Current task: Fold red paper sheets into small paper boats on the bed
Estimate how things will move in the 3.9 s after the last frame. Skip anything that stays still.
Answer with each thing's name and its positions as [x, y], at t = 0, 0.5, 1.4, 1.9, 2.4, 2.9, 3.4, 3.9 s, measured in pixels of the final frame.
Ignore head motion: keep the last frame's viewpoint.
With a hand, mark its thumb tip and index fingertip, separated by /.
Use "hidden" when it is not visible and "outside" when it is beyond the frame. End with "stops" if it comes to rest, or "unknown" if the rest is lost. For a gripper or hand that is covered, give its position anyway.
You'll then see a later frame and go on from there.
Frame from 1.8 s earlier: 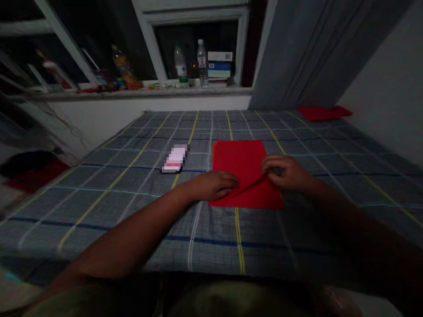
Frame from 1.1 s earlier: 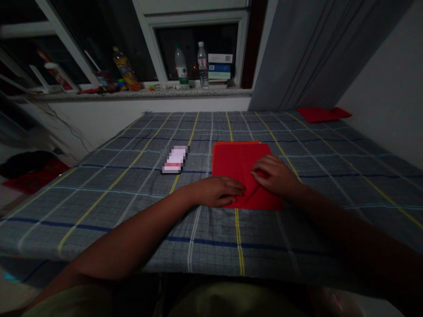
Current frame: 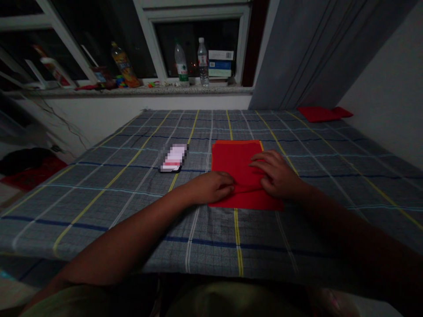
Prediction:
creased red paper sheet: [245, 177] [247, 162] [250, 172] [257, 173] [255, 172] stops
flat red paper sheet: [241, 157] [241, 157] [241, 157] [243, 180] [241, 181] stops
left hand: [235, 190]/[235, 195] [229, 167]/[235, 166] [215, 166]/[216, 167] [223, 177]/[230, 174] [218, 175]/[229, 175] [218, 173]/[228, 171] [218, 176]/[227, 171] [219, 177]/[227, 172]
right hand: [263, 177]/[247, 167] [246, 195]/[235, 178] [257, 190]/[240, 185] [252, 187]/[246, 185] [247, 191]/[239, 179] [241, 192]/[234, 177] [237, 192]/[231, 174] [237, 191]/[231, 174]

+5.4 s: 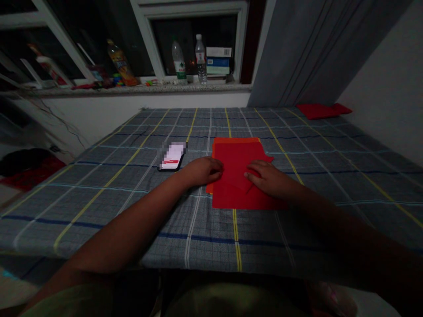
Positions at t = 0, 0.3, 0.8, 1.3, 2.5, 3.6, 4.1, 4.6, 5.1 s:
left hand: [221, 175]/[223, 174] [218, 175]/[222, 173] [219, 175]/[222, 173] [213, 174]/[219, 172] [213, 167]/[220, 166] [217, 174]/[219, 168] [217, 174]/[219, 168] [217, 174]/[219, 168] [218, 173]/[223, 166]
right hand: [246, 174]/[244, 169] [253, 170]/[247, 168] [263, 166]/[255, 168] [252, 183]/[252, 168] [251, 181]/[244, 170] [257, 175]/[246, 169] [258, 185]/[246, 169] [256, 179]/[246, 170] [252, 189]/[246, 168]

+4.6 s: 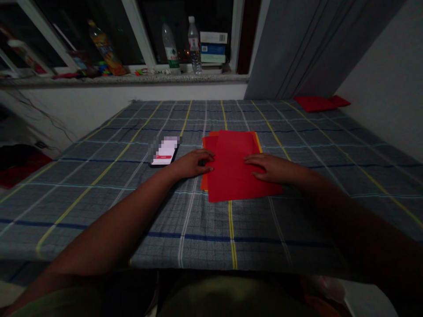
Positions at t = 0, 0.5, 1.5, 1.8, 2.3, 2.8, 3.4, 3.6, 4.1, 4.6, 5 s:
creased red paper sheet: [235, 163] [235, 162] [224, 155] [225, 155] [225, 157] [225, 158] [226, 158] [227, 159] [226, 160] [230, 163] [238, 177]
left hand: [212, 170]/[215, 164] [213, 168]/[218, 161] [223, 184]/[224, 178] [224, 185]/[225, 178] [223, 184]/[226, 177] [221, 182]/[228, 171] [213, 175]/[221, 172] [216, 173]/[220, 169] [211, 175]/[220, 174] [209, 179]/[224, 183] [221, 182]/[228, 186]
right hand: [252, 174]/[242, 165] [248, 184]/[243, 163] [239, 187]/[228, 179] [247, 175]/[239, 173] [253, 162]/[248, 162] [252, 162]/[244, 152] [255, 164]/[242, 151] [255, 162]/[244, 148] [257, 161]/[246, 150] [255, 162]/[245, 152] [245, 167]/[240, 160]

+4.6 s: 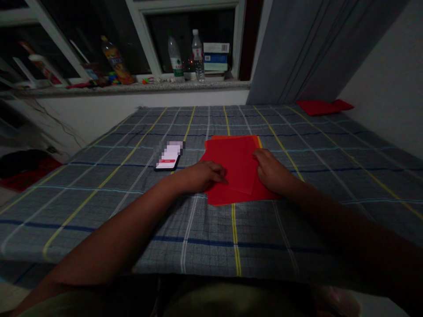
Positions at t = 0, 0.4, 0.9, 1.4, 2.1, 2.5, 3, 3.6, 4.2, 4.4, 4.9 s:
creased red paper sheet: [233, 166] [241, 181] [236, 172] [235, 172] [235, 172] [235, 171] [235, 172] [234, 165] [228, 170] [226, 169] [235, 167]
left hand: [212, 182]/[227, 186] [224, 185]/[231, 189] [219, 172]/[224, 172] [217, 194]/[222, 170] [219, 206]/[224, 174] [222, 197]/[228, 179] [226, 181]/[221, 186] [216, 169]/[218, 163] [209, 156]/[211, 150] [212, 160]/[216, 143] [224, 167]/[234, 162]
right hand: [259, 166]/[248, 156] [248, 171]/[243, 164] [241, 180]/[238, 168] [241, 179]/[238, 167] [242, 180]/[238, 167] [242, 179]/[238, 167] [243, 197]/[232, 179] [253, 172]/[244, 171] [244, 185]/[237, 184] [239, 189]/[231, 186] [245, 170]/[239, 171]

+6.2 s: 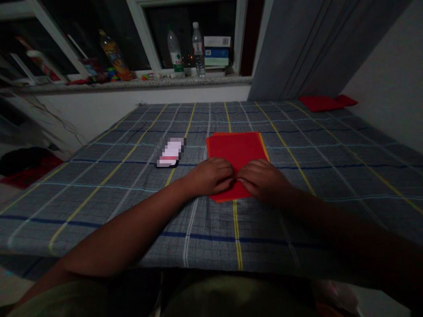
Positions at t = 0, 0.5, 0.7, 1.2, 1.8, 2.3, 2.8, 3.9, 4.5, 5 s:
creased red paper sheet: [236, 173] [239, 164] [239, 159] [239, 157] [233, 153] [230, 158] [239, 165] [241, 168] [242, 164] [240, 159]
left hand: [233, 181]/[232, 180] [220, 167]/[222, 166] [212, 164]/[214, 162] [215, 157]/[215, 150] [216, 151]/[218, 154] [216, 160]/[216, 134] [231, 170]/[237, 163] [239, 173]/[239, 171] [230, 170]/[230, 164] [223, 161]/[221, 164]
right hand: [240, 180]/[237, 182] [257, 165]/[253, 170] [266, 157]/[265, 160] [266, 156]/[264, 158] [251, 166]/[244, 170] [244, 175]/[239, 176] [250, 165]/[245, 165] [247, 169]/[242, 172] [256, 162]/[252, 164] [258, 160]/[256, 162]

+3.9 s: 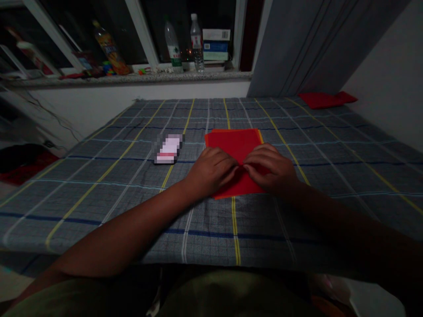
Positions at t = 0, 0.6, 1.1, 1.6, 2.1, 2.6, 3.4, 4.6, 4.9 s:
creased red paper sheet: [240, 165] [241, 161] [239, 155] [236, 147] [237, 155] stops
left hand: [237, 170]/[237, 168] [228, 167]/[229, 161] [221, 158]/[220, 160] [220, 162]/[223, 161] [225, 174]/[228, 174] [222, 177]/[227, 177] [224, 169]/[229, 171] [220, 172]/[222, 166] [221, 172]/[222, 164]
right hand: [245, 166]/[241, 168] [255, 159]/[251, 161] [257, 157]/[255, 159] [255, 159]/[255, 162] [253, 173]/[254, 175] [255, 175]/[257, 179] [251, 171]/[251, 174] stops

